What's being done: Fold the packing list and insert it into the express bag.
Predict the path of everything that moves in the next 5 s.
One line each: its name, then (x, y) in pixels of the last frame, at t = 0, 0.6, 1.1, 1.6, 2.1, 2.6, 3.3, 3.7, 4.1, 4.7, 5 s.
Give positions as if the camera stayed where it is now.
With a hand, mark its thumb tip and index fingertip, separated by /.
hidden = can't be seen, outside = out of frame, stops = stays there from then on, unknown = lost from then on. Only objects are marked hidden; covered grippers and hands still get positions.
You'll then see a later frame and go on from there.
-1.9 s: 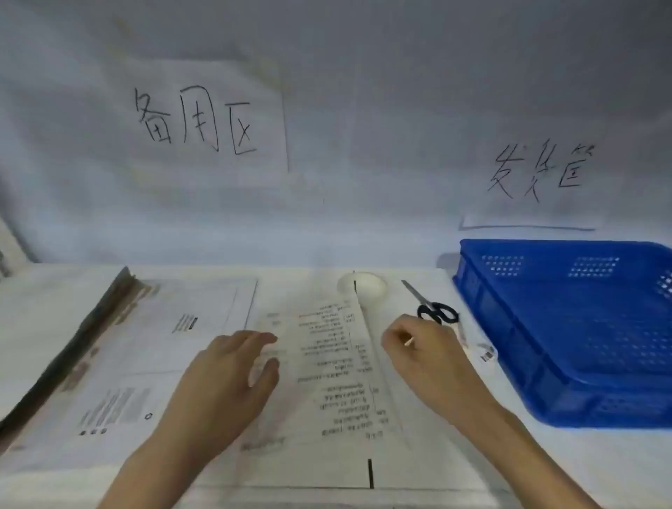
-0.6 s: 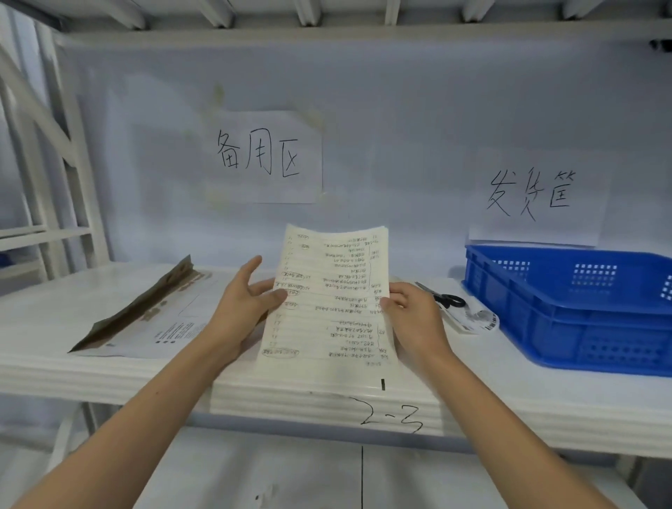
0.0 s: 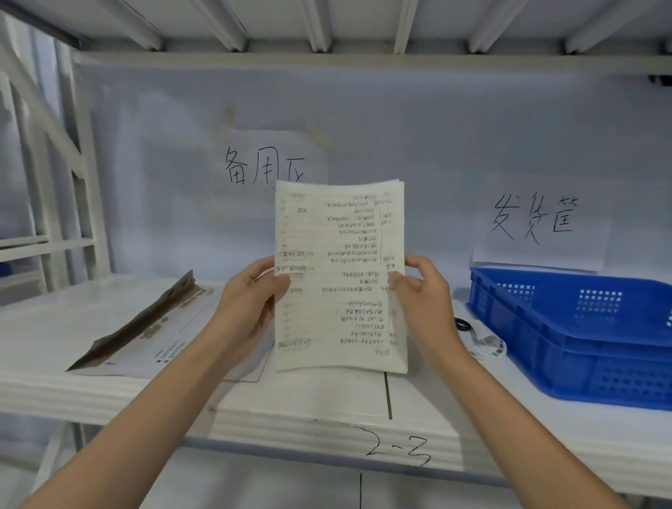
handwritten paper packing list: (340, 277) (343, 271) (338, 284) (345, 362) (346, 264) (349, 264) (345, 265) (375, 265) (383, 267) (385, 268) (326, 266)
white express envelope: (176, 334) (176, 334) (176, 334) (176, 334) (176, 334) (176, 334) (176, 334) (194, 334) (209, 343) (223, 372) (258, 379)
left hand: (288, 279)/(294, 259) (302, 287)/(319, 282) (303, 288)/(319, 301) (320, 321)/(322, 336) (305, 264)/(326, 268) (321, 276)/(333, 274) (311, 273)/(325, 277) (273, 306)/(272, 318) (262, 312)/(257, 333) (296, 347)/(284, 319) (326, 360)/(324, 324)
right hand: (394, 272)/(390, 262) (382, 287)/(369, 286) (386, 271)/(400, 225) (358, 281)/(350, 286) (404, 261)/(392, 261) (381, 270)/(367, 269) (377, 272)/(363, 274) (402, 272)/(393, 268) (406, 276)/(397, 271) (406, 278)/(397, 268) (351, 281)/(340, 270)

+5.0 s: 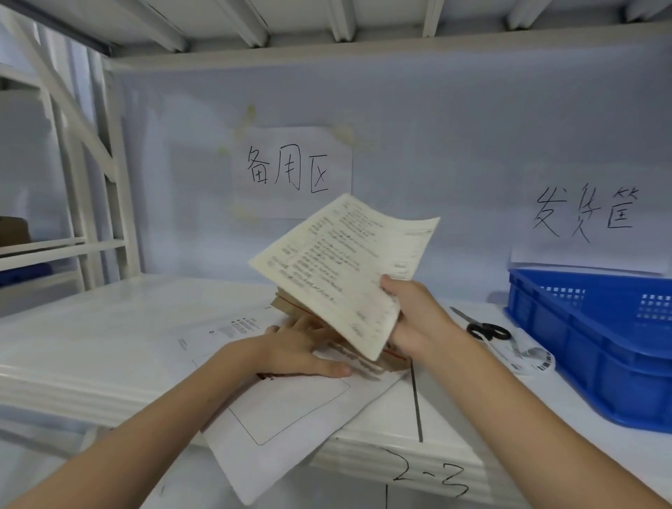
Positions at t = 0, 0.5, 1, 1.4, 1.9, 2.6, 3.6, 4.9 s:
handwritten paper packing list: (349, 268) (351, 306) (372, 297) (355, 297) (345, 316) (343, 325) (343, 335) hidden
white express envelope: (278, 385) (270, 387) (271, 386) (272, 386) (270, 386) (269, 386) (265, 383) (261, 384)
left hand: (349, 369)/(346, 329) (324, 364)/(341, 339) (307, 330)/(307, 332) (306, 333)/(305, 318) (310, 343)/(305, 321) (311, 344)/(305, 316) (308, 335)/(303, 314) (311, 351)/(307, 316)
right hand: (375, 284)/(364, 272) (378, 320)/(365, 306) (392, 308)/(379, 299) (377, 308)/(362, 300) (367, 314)/(358, 320) (350, 318)/(350, 327) (327, 320)/(332, 322) (316, 331)/(311, 331)

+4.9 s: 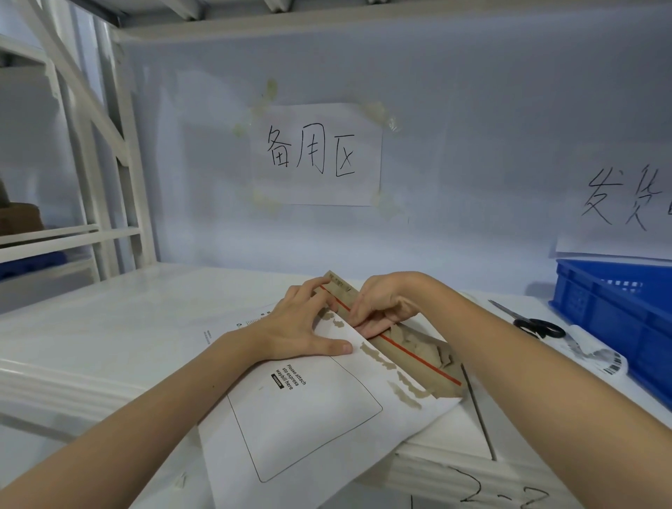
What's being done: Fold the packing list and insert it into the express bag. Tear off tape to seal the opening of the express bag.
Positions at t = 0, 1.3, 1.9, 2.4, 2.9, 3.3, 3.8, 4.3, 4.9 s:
white express envelope: (302, 388) (369, 380) (364, 377) (363, 379) (362, 381) (357, 380) (360, 385) (388, 379) (402, 391)
roll of white tape: (470, 303) (470, 303) (470, 303) (470, 303) (470, 303) (470, 303) (451, 300) (415, 258) (392, 306)
left hand: (351, 350)/(341, 310) (354, 324)/(324, 315) (327, 328)/(314, 283) (324, 331)/(308, 325) (379, 346)/(376, 322) (335, 348)/(337, 320) (340, 356)/(339, 323) (366, 354)/(358, 322) (357, 304)/(340, 313)
right hand: (352, 327)/(346, 327) (426, 327)/(428, 293) (430, 329)/(423, 305) (441, 326)/(432, 325) (405, 333)/(400, 338) (419, 327)/(450, 342) (456, 304)/(460, 313) (426, 261)/(424, 271) (399, 309)/(399, 318)

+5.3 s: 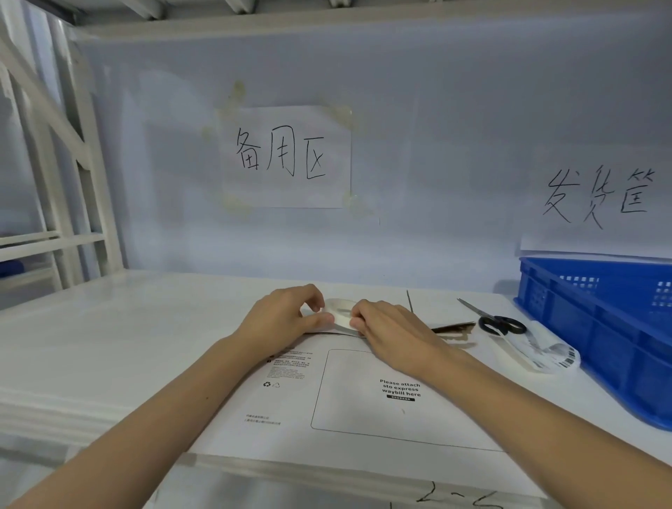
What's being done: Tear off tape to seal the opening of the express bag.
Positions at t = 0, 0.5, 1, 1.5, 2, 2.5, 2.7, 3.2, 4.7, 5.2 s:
roll of white tape: (343, 314) (338, 314) (333, 309) (331, 295) (334, 286) (342, 271) (340, 267) (338, 266) (303, 298) (311, 302)
left hand: (333, 316)/(322, 310) (325, 309)/(323, 312) (306, 293)/(308, 302) (303, 286)/(306, 292) (306, 290)/(307, 295) (307, 291)/(309, 291) (304, 289)/(307, 290) (304, 280)/(310, 288) (269, 325)/(262, 334) (264, 329)/(257, 335)
right hand: (355, 315)/(357, 318) (354, 313)/(356, 315) (357, 307)/(354, 311) (356, 290)/(360, 300) (354, 289)/(355, 276) (358, 288)/(353, 271) (357, 287)/(352, 267) (356, 287)/(353, 269) (322, 286)/(320, 294) (327, 287)/(329, 298)

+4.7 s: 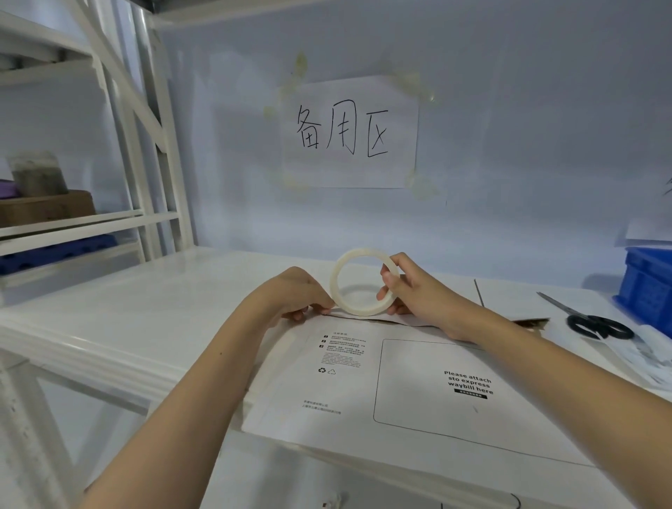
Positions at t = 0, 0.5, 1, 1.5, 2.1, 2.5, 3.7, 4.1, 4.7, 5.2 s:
white express envelope: (428, 385) (428, 385) (427, 386) (428, 386) (430, 385) (428, 386) (426, 381) (373, 363) stops
roll of white tape: (364, 281) (373, 286) (381, 288) (383, 289) (378, 289) (377, 288) (463, 299) (424, 290) (421, 288) (420, 285)
left hand: (328, 307)/(320, 315) (322, 310)/(315, 316) (321, 315)/(317, 316) (324, 319)/(320, 318) (320, 318)/(319, 310) (343, 309)/(319, 311) (347, 310)/(322, 304) (320, 301)/(294, 282) (342, 283)/(334, 286) (350, 294)/(333, 291)
right hand: (384, 270)/(382, 278) (389, 272)/(391, 283) (395, 268)/(386, 277) (394, 268)/(378, 272) (397, 250)/(407, 293) (394, 248)/(405, 287) (435, 263)/(454, 287) (430, 255)/(437, 290) (426, 248)/(409, 273) (423, 247)/(412, 268)

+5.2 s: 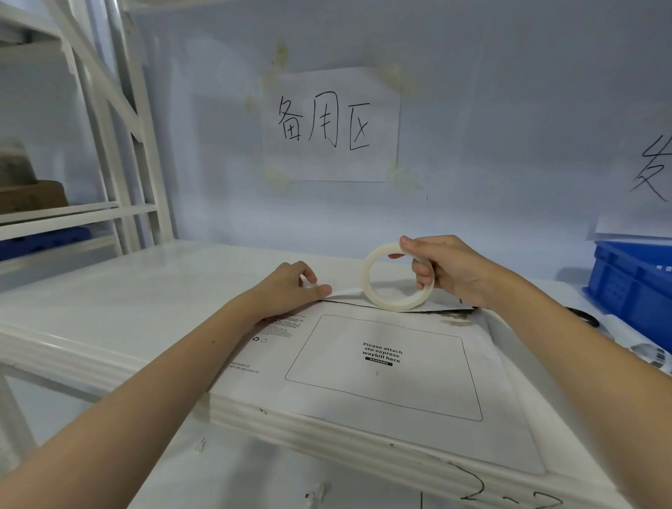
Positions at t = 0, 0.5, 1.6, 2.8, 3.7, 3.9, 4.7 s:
white express envelope: (349, 356) (349, 356) (346, 353) (302, 345) (269, 338) stops
roll of white tape: (398, 277) (395, 279) (444, 285) (429, 286) (397, 280) (399, 280) (438, 287)
left hand: (330, 287)/(313, 284) (332, 296)/(316, 285) (345, 297)/(320, 289) (352, 289)/(337, 283) (320, 292)/(336, 276) (346, 278)/(339, 278) (353, 296)/(340, 283)
right hand: (401, 240)/(390, 261) (401, 244)/(398, 276) (422, 247)/(441, 272) (421, 243)/(419, 278) (403, 248)/(416, 274) (402, 243)/(415, 272) (422, 248)/(431, 276)

